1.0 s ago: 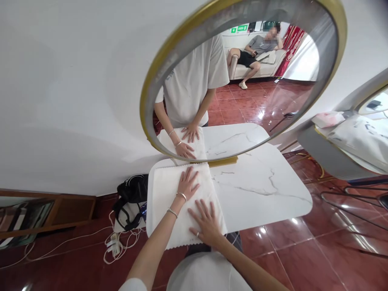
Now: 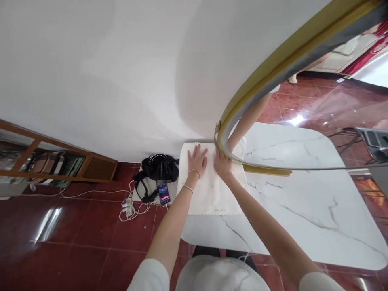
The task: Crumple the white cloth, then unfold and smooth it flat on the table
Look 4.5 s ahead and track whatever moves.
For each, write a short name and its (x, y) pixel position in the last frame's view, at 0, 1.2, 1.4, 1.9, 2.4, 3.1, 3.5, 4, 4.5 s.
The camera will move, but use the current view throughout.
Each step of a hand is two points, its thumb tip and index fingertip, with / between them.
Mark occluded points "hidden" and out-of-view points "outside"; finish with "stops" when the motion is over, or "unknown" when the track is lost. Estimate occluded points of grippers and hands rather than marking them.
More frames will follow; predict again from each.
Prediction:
white cloth: (212, 178) (207, 196) (209, 188) (204, 179) (209, 211) (231, 198) (214, 201) (260, 214) (259, 206)
left hand: (206, 158)/(207, 150) (197, 206)/(191, 189) (199, 196)/(194, 181) (194, 188)/(188, 175) (199, 228)/(191, 213) (218, 211)/(215, 195) (206, 211)/(199, 197) (240, 211)/(234, 199) unknown
right hand: (217, 157)/(215, 151) (215, 185)/(220, 171) (217, 177)/(222, 164) (206, 173)/(201, 166) (201, 246)/(199, 220) (218, 223)/(219, 202) (209, 229)/(207, 205) (259, 232)/(252, 215) (253, 226)/(247, 216)

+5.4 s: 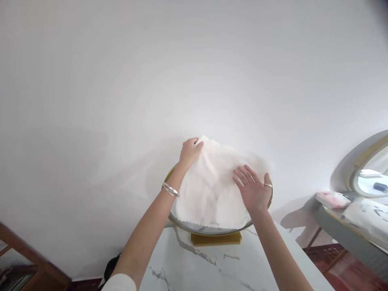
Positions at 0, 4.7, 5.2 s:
white cloth: (216, 184) (223, 168) (263, 206)
right hand: (265, 174)/(243, 167) (227, 176)/(227, 170) (261, 216)/(260, 218)

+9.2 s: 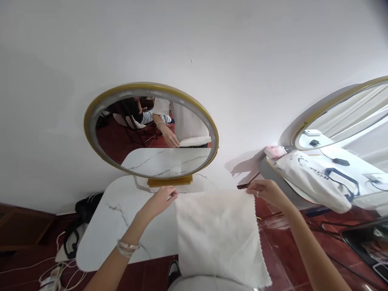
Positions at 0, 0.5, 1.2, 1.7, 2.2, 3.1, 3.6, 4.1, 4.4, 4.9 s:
white cloth: (218, 234) (218, 213) (215, 204) (211, 194) (217, 195) (217, 201) (216, 184) (218, 206) (216, 206) (193, 214)
left hand: (176, 197)/(177, 203) (186, 182)/(191, 182) (200, 183)/(194, 176) (199, 174)/(198, 176) (209, 186)/(205, 177) (212, 223)/(211, 206) (212, 200)/(209, 187) (209, 210)/(208, 201) (202, 188)/(196, 177) (181, 195)/(176, 184)
right hand: (250, 193)/(252, 194) (233, 175)/(232, 177) (206, 185)/(207, 176) (204, 173)/(205, 168) (217, 186)/(218, 176) (227, 212)/(228, 197) (223, 192)/(225, 181) unknown

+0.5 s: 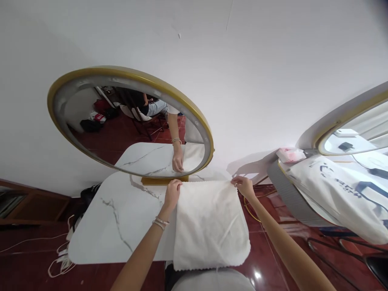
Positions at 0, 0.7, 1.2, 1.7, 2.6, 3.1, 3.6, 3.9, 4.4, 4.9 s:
white cloth: (210, 222) (209, 210) (207, 198) (212, 200) (211, 207) (213, 188) (211, 213) (210, 213) (183, 218) (165, 220)
left hand: (178, 184)/(184, 184) (195, 185)/(190, 177) (196, 175)/(195, 176) (205, 189)/(202, 178) (203, 231)/(203, 213) (207, 205)/(205, 191) (201, 217)/(201, 206) (196, 191)/(192, 179) (173, 196)/(170, 183) (167, 198)/(175, 188)
right hand: (232, 181)/(232, 182) (202, 187)/(205, 177) (202, 174)/(203, 168) (214, 190)/(217, 179) (221, 221)/(224, 205) (220, 197)/(223, 185) unknown

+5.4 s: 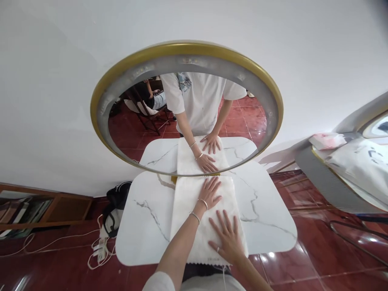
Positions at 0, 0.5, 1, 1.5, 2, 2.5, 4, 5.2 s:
white cloth: (206, 217) (175, 223) (161, 224) (160, 210) (164, 199) (160, 209) (184, 223) hidden
left hand: (221, 198)/(221, 183) (190, 198)/(190, 184) (167, 201)/(167, 188) (160, 192)/(157, 181) (159, 180)/(157, 171) (158, 195)/(156, 184) (172, 233)/(172, 217) unknown
right hand: (210, 242)/(210, 220) (180, 247)/(178, 224) (162, 238)/(163, 220) (161, 197)/(162, 184) (164, 176)/(168, 169) (161, 192)/(165, 181) (178, 234)/(175, 219) unknown

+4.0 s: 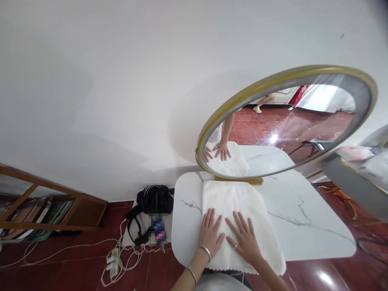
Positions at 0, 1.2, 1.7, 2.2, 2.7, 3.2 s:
white cloth: (235, 223) hidden (250, 202) (316, 190) (284, 130) (282, 128)

